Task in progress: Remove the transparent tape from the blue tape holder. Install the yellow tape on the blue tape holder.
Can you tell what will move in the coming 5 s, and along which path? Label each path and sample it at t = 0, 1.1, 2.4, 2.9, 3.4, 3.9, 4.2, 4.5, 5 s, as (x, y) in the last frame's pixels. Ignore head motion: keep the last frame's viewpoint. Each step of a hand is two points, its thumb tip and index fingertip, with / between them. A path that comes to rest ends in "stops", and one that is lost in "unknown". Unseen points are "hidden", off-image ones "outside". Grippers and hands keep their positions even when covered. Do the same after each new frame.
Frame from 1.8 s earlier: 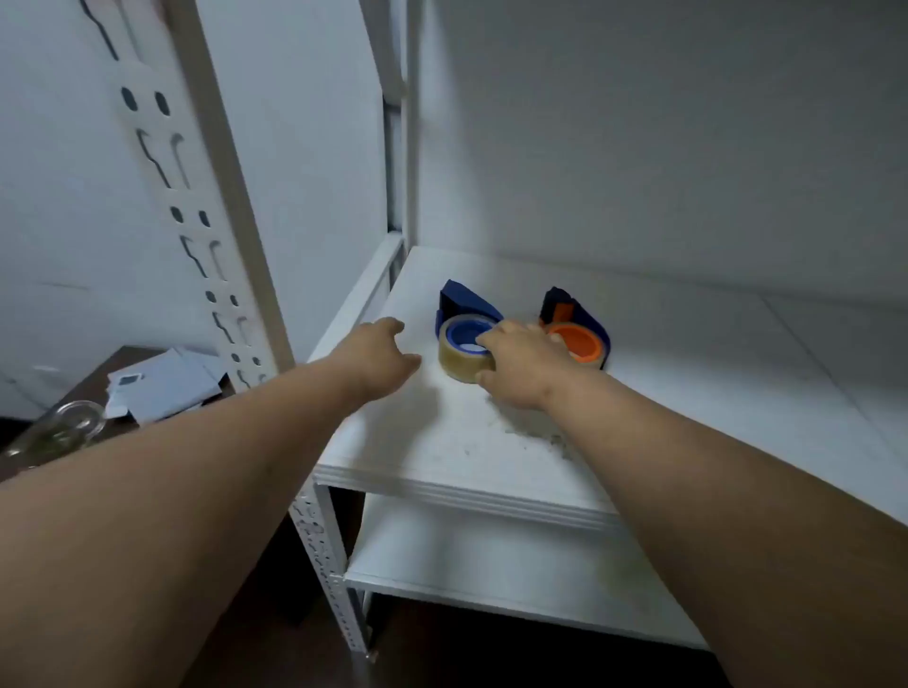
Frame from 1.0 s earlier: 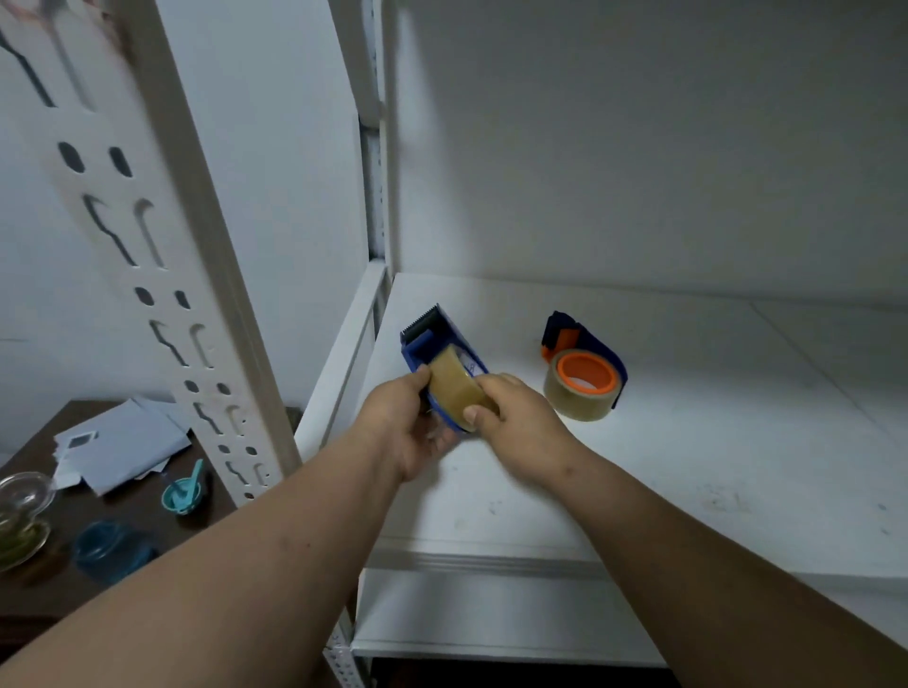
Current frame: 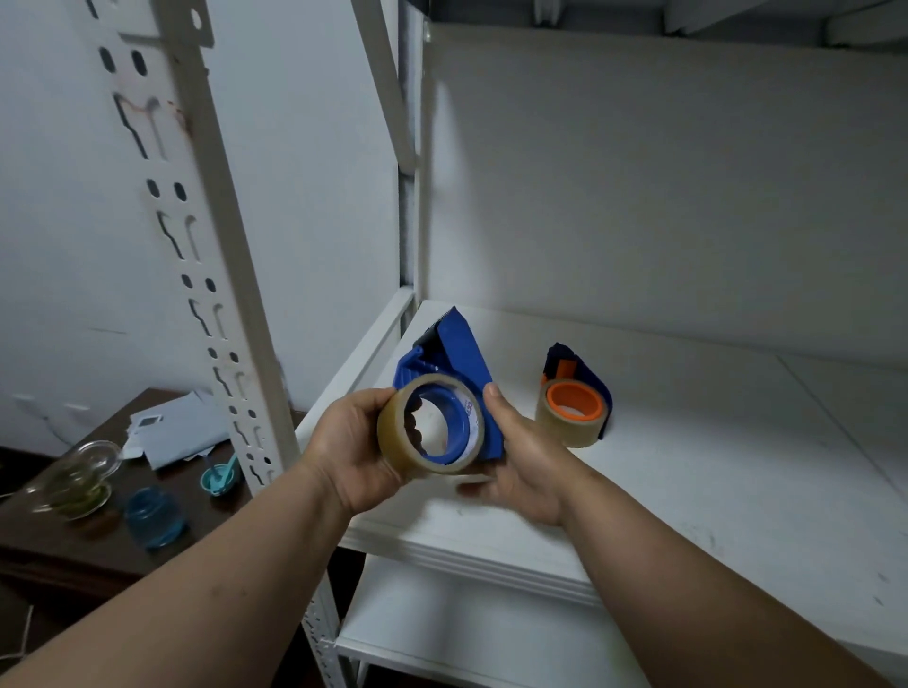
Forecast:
blue tape dispenser: (448, 374) (424, 356) (417, 346) (589, 410) outside outside outside outside outside
brownish transparent tape roll: (431, 427) (409, 405) (484, 357) (492, 360) stops
left hand: (411, 402)/(417, 406) (392, 378)/(416, 383) (416, 364)/(415, 356) (583, 456)/(565, 449) outside outside outside outside outside
right hand: (481, 382)/(446, 405) (386, 414)/(411, 421) (486, 363)/(479, 361) (625, 494)/(606, 491) outside outside outside outside outside

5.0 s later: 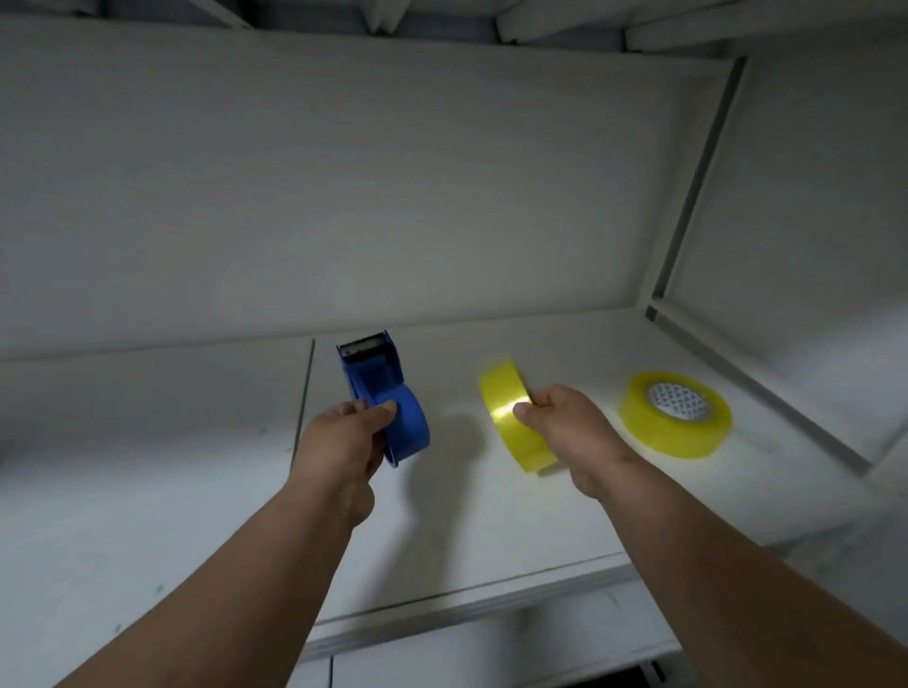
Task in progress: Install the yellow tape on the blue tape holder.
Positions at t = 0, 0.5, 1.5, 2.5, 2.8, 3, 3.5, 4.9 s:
blue tape dispenser: (383, 396) (197, 440) outside outside outside outside outside outside
yellow tape roll: (516, 416) (283, 462) outside outside outside outside outside outside
left hand: (391, 408)/(383, 411) (210, 472)/(190, 487) outside outside outside outside outside outside
right hand: (513, 403)/(513, 409) (291, 492)/(280, 475) outside outside outside outside outside outside

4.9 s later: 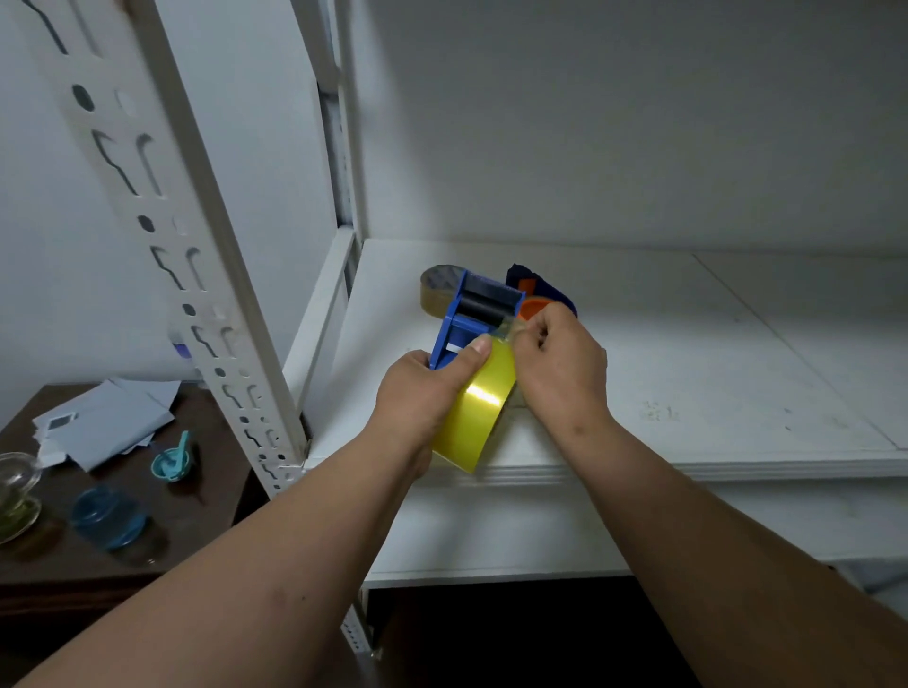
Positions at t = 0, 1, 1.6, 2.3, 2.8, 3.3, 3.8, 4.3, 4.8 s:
blue tape dispenser: (468, 325) (488, 322) (485, 327) (457, 321) (433, 314) (446, 311) (465, 297) (469, 299) (460, 284)
yellow tape roll: (477, 403) (500, 401) (494, 402) (464, 393) (433, 387) (453, 372) (478, 359) (482, 366) (466, 361)
left hand: (489, 331)/(465, 367) (513, 340)/(487, 370) (500, 333)/(484, 378) (485, 355)/(471, 382) (456, 328)/(431, 378) (463, 344)/(450, 361) (487, 303)/(464, 345) (487, 305)/(460, 354) (446, 313)/(446, 336)
right hand: (526, 322)/(528, 338) (543, 312)/(545, 325) (525, 299)/(524, 306) (495, 281)/(494, 293) (476, 261)/(474, 274) (479, 257)/(479, 269) (509, 267)/(508, 273) (518, 293)/(515, 306) (489, 320)/(481, 313)

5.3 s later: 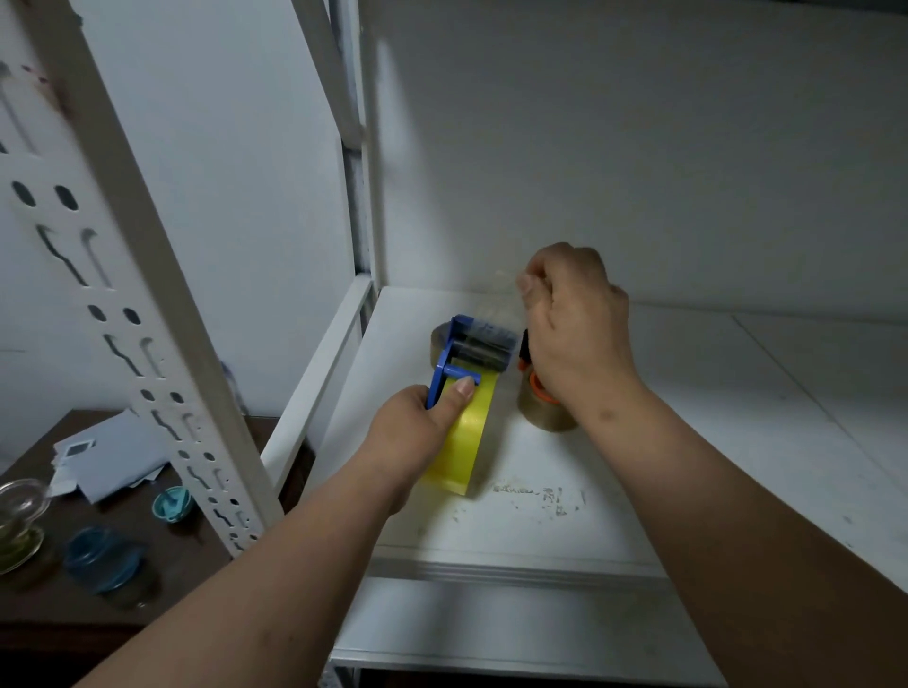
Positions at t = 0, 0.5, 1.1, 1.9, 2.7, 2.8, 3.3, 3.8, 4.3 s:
blue tape dispenser: (465, 369) (455, 378) (454, 371) (463, 384) (446, 396) (442, 399) (443, 396) (440, 363) (447, 368)
yellow tape roll: (461, 433) (457, 441) (463, 435) (457, 442) (443, 447) (441, 449) (441, 450) (451, 432) (441, 426)
left hand: (465, 373)/(446, 412) (451, 393)/(458, 419) (452, 376)/(451, 409) (452, 397)/(459, 414) (440, 415)/(451, 419) (436, 420)/(451, 422) (436, 415)/(451, 420) (416, 376)/(445, 395) (417, 372)/(433, 386)
right hand: (530, 275)/(526, 284) (501, 294)/(506, 307) (495, 299)/(490, 312) (501, 290)/(499, 302) (459, 324)/(435, 343) (475, 314)/(434, 345) (483, 305)/(432, 342) (464, 360)/(458, 352) (463, 412)/(470, 383)

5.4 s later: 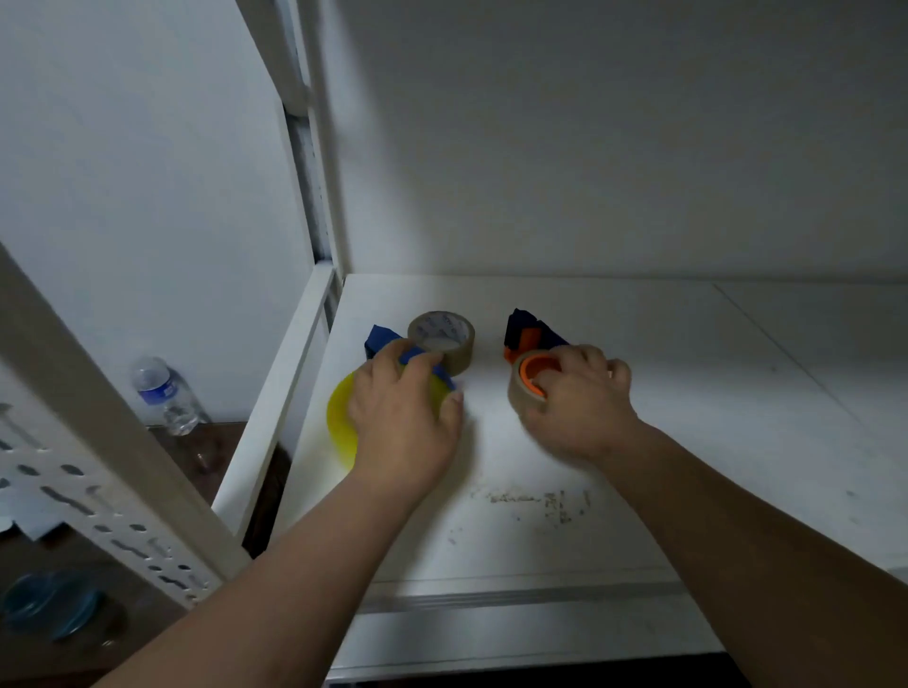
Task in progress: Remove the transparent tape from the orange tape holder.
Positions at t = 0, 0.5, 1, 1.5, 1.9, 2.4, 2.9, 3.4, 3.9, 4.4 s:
blue tape dispenser: (397, 352) (391, 372) stops
yellow tape roll: (357, 414) (381, 418) stops
orange and navy tape dispenser: (533, 349) (700, 343) (814, 364) (772, 385) (659, 403) (684, 308) (808, 314) outside outside outside
brownish transparent tape roll: (533, 383) (603, 369) (656, 402) (603, 402) (566, 359) (559, 327) (555, 335) stops
left hand: (452, 392)/(434, 354) (566, 372)/(529, 380) (591, 398)/(556, 376) (562, 376)/(547, 382) (496, 354)/(502, 337) (471, 323)/(474, 309) (515, 319)/(525, 307) (751, 418)/(775, 430) outside outside
right hand: (526, 391)/(532, 384) (557, 408)/(546, 378) (620, 336)/(601, 350) (600, 368)/(609, 358) (570, 363)/(559, 366) (566, 344)/(546, 328) (594, 316)/(581, 339) (855, 435)/(825, 417) outside outside

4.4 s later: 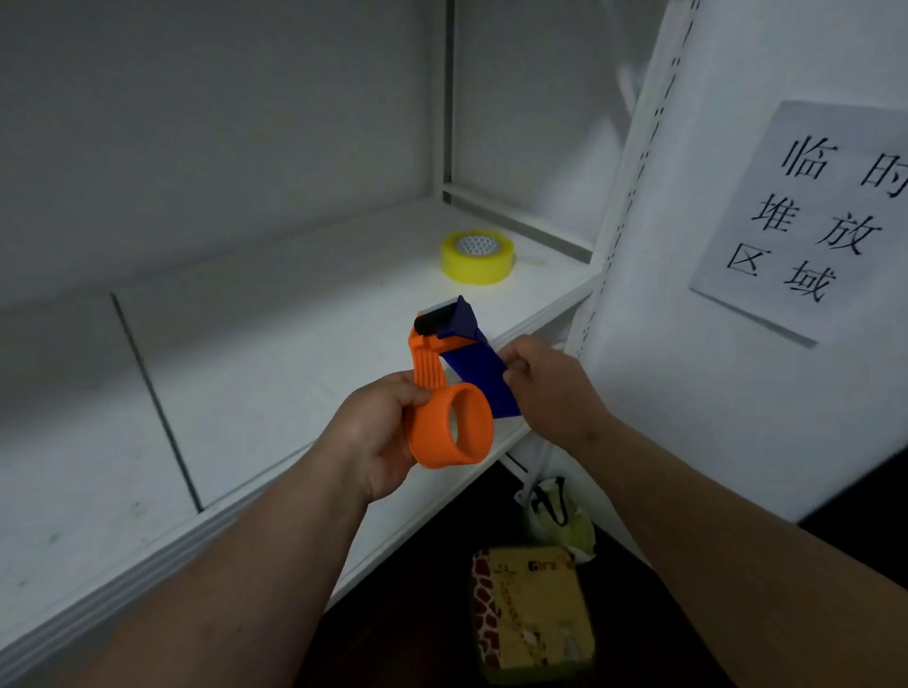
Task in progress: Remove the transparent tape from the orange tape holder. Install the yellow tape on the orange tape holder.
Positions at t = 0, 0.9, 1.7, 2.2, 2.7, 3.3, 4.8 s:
orange and navy tape dispenser: (458, 383) (405, 252) (388, 263) (277, 315) (179, 333) outside outside
yellow tape roll: (477, 255) (477, 249) (441, 228) (319, 307) (240, 360) outside outside
left hand: (428, 395)/(439, 380) (398, 271)/(396, 255) (386, 275)/(376, 264) (268, 324)/(280, 307) (186, 365)/(184, 335) outside outside
right hand: (516, 369)/(499, 366) (479, 274)/(473, 254) (456, 245)/(446, 229) (344, 332)/(334, 311) (244, 376)/(248, 356) outside outside

